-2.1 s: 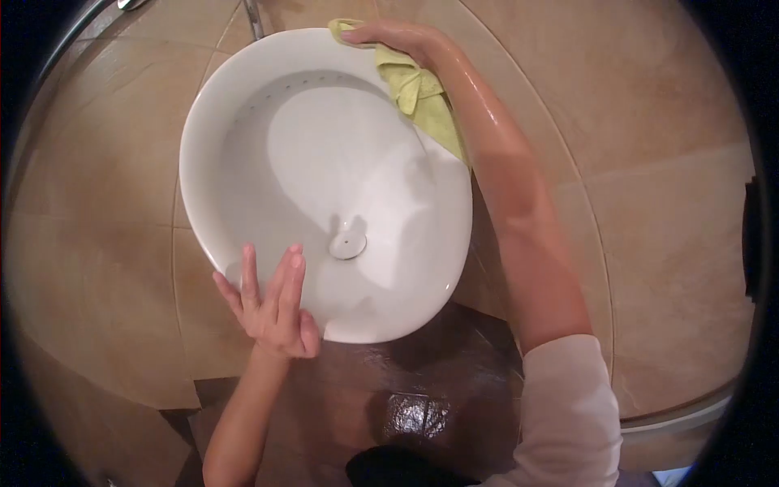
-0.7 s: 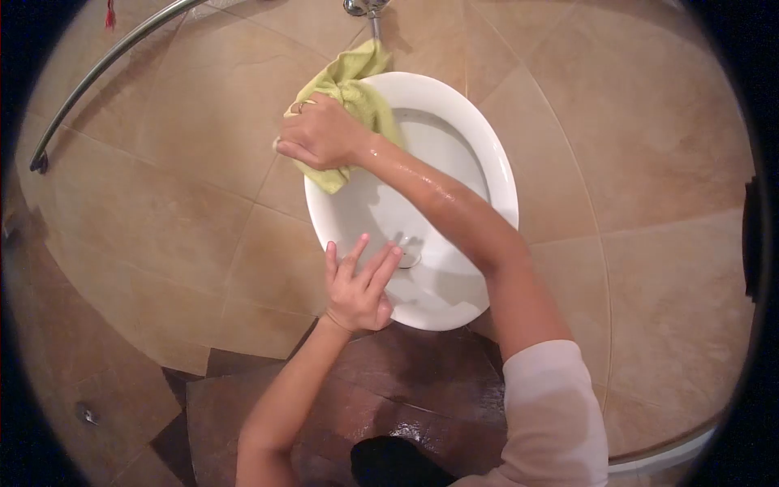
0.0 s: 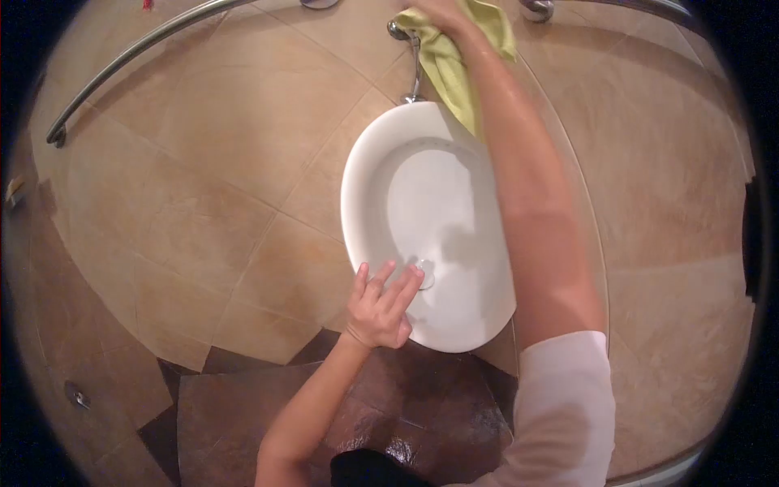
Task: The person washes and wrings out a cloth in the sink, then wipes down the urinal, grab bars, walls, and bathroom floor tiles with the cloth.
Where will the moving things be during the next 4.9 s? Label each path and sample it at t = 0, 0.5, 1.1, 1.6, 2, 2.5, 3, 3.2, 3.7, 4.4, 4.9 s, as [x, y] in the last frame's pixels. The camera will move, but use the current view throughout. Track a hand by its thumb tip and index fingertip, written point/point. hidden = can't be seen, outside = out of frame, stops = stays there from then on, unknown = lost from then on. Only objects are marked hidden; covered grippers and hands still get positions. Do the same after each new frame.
yellow-green cleaning cloth: [453, 58] [445, 60] [385, 2] outside [411, 7] [478, 37] outside [479, 1] [447, 22] [476, 42] [398, 0]
left hand: [401, 310]/[417, 270] [400, 310]/[415, 270] [226, 45]/[233, 2] outside outside outside outside outside outside stops
right hand: outside [397, 25]/[406, 18] [347, 10]/outside outside outside [458, 34]/[474, 35] outside outside [447, 21]/[452, 18] [464, 39]/[480, 42] [388, 4]/[394, 4]

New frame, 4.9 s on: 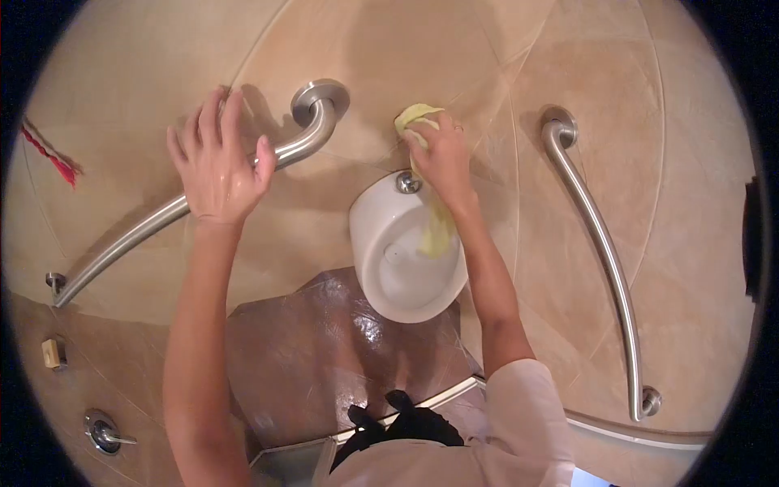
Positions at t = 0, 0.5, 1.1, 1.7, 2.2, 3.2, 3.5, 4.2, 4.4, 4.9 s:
yellow-green cleaning cloth: [420, 125] [425, 166] [399, 205] [352, 208] [355, 234] [390, 173] [497, 99] [435, 188] [424, 200] [430, 168]
left hand: [256, 137]/[236, 90] [253, 138]/[231, 94] [254, 139]/[234, 96] [256, 139]/[238, 99] [252, 143]/[222, 102] [255, 140]/[236, 106] [254, 140]/[239, 105] [253, 138]/[245, 96] [250, 137]/[243, 97] [256, 137]/[251, 97]
right hand: [408, 139]/[414, 125] [437, 118]/[425, 122] [348, 213]/[352, 203] [348, 207]/[364, 192] [373, 217]/[378, 204] [411, 119]/[435, 122] [553, 85]/[543, 81] [412, 176]/[423, 152] [419, 179]/[429, 162] [428, 153]/[441, 142]

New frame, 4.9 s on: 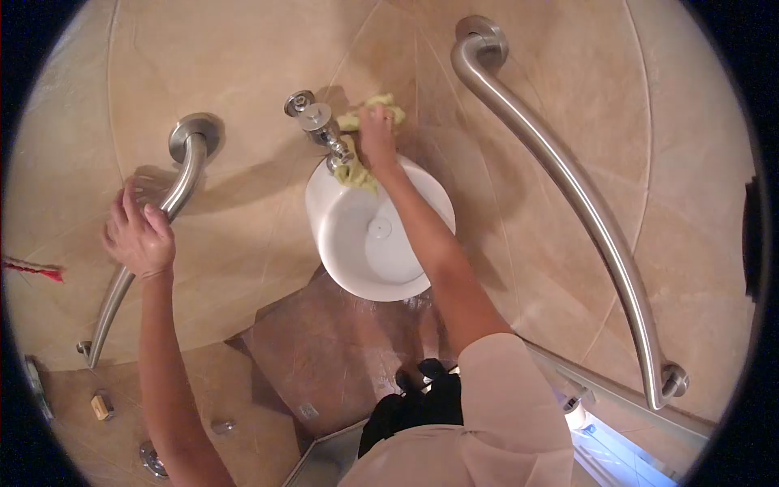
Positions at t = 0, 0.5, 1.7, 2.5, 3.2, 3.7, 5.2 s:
yellow-green cleaning cloth: [359, 140] [381, 180] [414, 151] [634, 404] [675, 443] hidden hidden
left hand: [147, 203]/[130, 175] [146, 203]/[132, 179] [147, 203]/[135, 183] [147, 199]/[127, 184] [657, 426]/[691, 423] unknown
right hand: [352, 124]/[364, 108] [408, 179]/[405, 162] [396, 164]/[404, 155] [663, 431]/[683, 408] unknown

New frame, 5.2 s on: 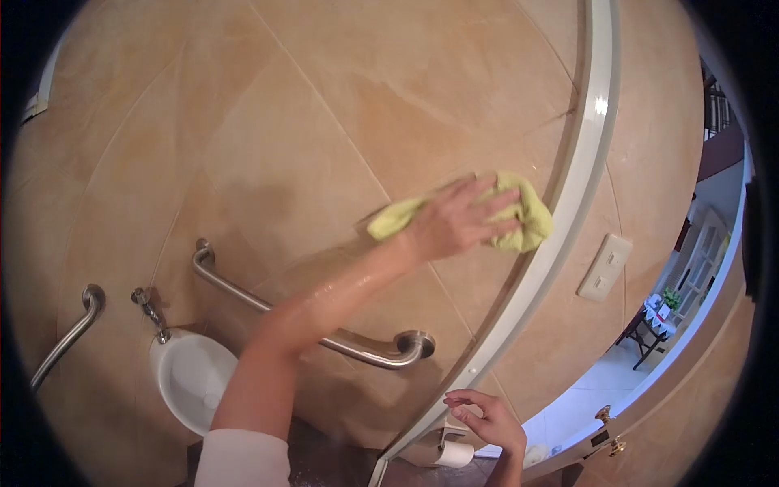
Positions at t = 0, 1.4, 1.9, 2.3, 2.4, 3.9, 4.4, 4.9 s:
yellow-green cleaning cloth: [499, 212] [198, 116] [249, 13] [270, 151] [238, 133] [198, 242] [172, 298] [190, 277]
left hand: [490, 219]/[517, 215] [189, 102]/[178, 90] outside [264, 163]/[277, 150] [234, 148]/[241, 130] [198, 241]/[192, 238] [175, 306]/[168, 288] [186, 270]/[175, 262]
right hand: [456, 411]/[454, 396] [429, 231]/[406, 232] [418, 222]/[394, 222] [421, 233]/[398, 230] [420, 233]/[398, 229] [422, 230]/[411, 229] [409, 237]/[416, 238] [406, 234]/[412, 236]

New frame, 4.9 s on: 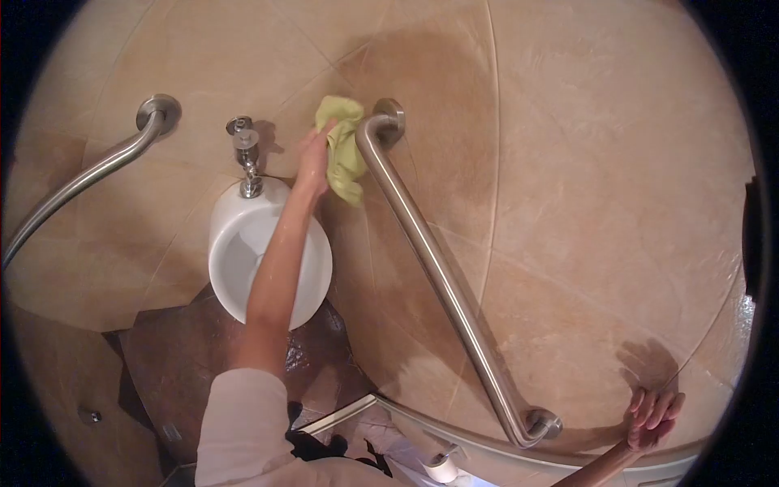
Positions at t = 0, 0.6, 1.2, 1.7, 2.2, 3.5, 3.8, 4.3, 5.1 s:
yellow-green cleaning cloth: [342, 144] [385, 187] [508, 419] [464, 258] [502, 386] [346, 181] [432, 290] [486, 337] [466, 422]
left hand: [342, 131]/[331, 109] [431, 218]/[423, 193] [530, 450]/[543, 439] [478, 277]/[471, 255] [506, 398]/[519, 388] [372, 187]/[352, 176] [479, 330]/[476, 295] [509, 387]/[514, 366] [471, 435]/[479, 427]
right hand: [671, 423]/[667, 415] [668, 433]/[666, 414] [674, 429]/[674, 393] [672, 418]/[663, 389] [667, 426]/[662, 396] [654, 420]/[649, 417] [652, 420]/[649, 412] [666, 431]/[656, 402] outside

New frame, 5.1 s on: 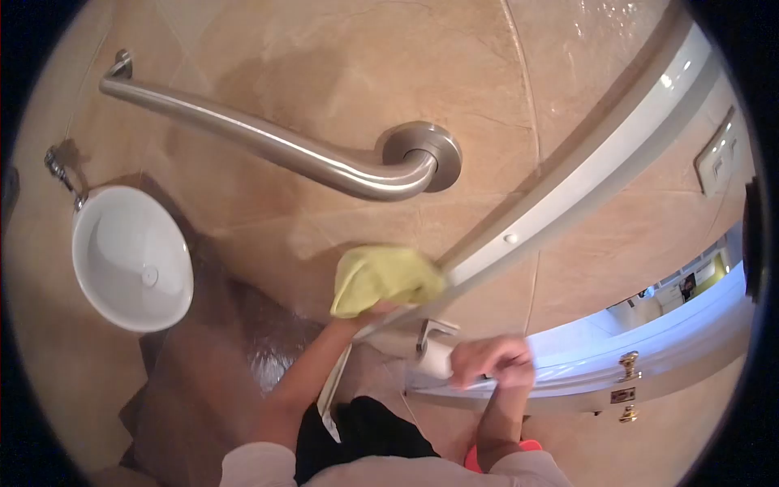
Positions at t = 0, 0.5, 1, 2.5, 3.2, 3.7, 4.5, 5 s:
yellow-green cleaning cloth: [383, 278] [402, 247] [441, 253] [344, 287] [207, 226] [323, 311] [278, 291] [325, 322]
left hand: [406, 290]/[405, 274] [423, 261]/[429, 244] [457, 287]/[465, 265] [357, 293]/[358, 281] [218, 222]/[211, 215] [327, 313]/[327, 301] [286, 288]/[279, 284] [344, 321]/[337, 312]
right hand: [510, 378]/[481, 370] [434, 378]/[414, 361] [482, 386]/[453, 373] [379, 318]/[385, 307] [383, 322]/[389, 312] [376, 321]/[383, 311] [370, 320]/[377, 312] [369, 320]/[379, 312]

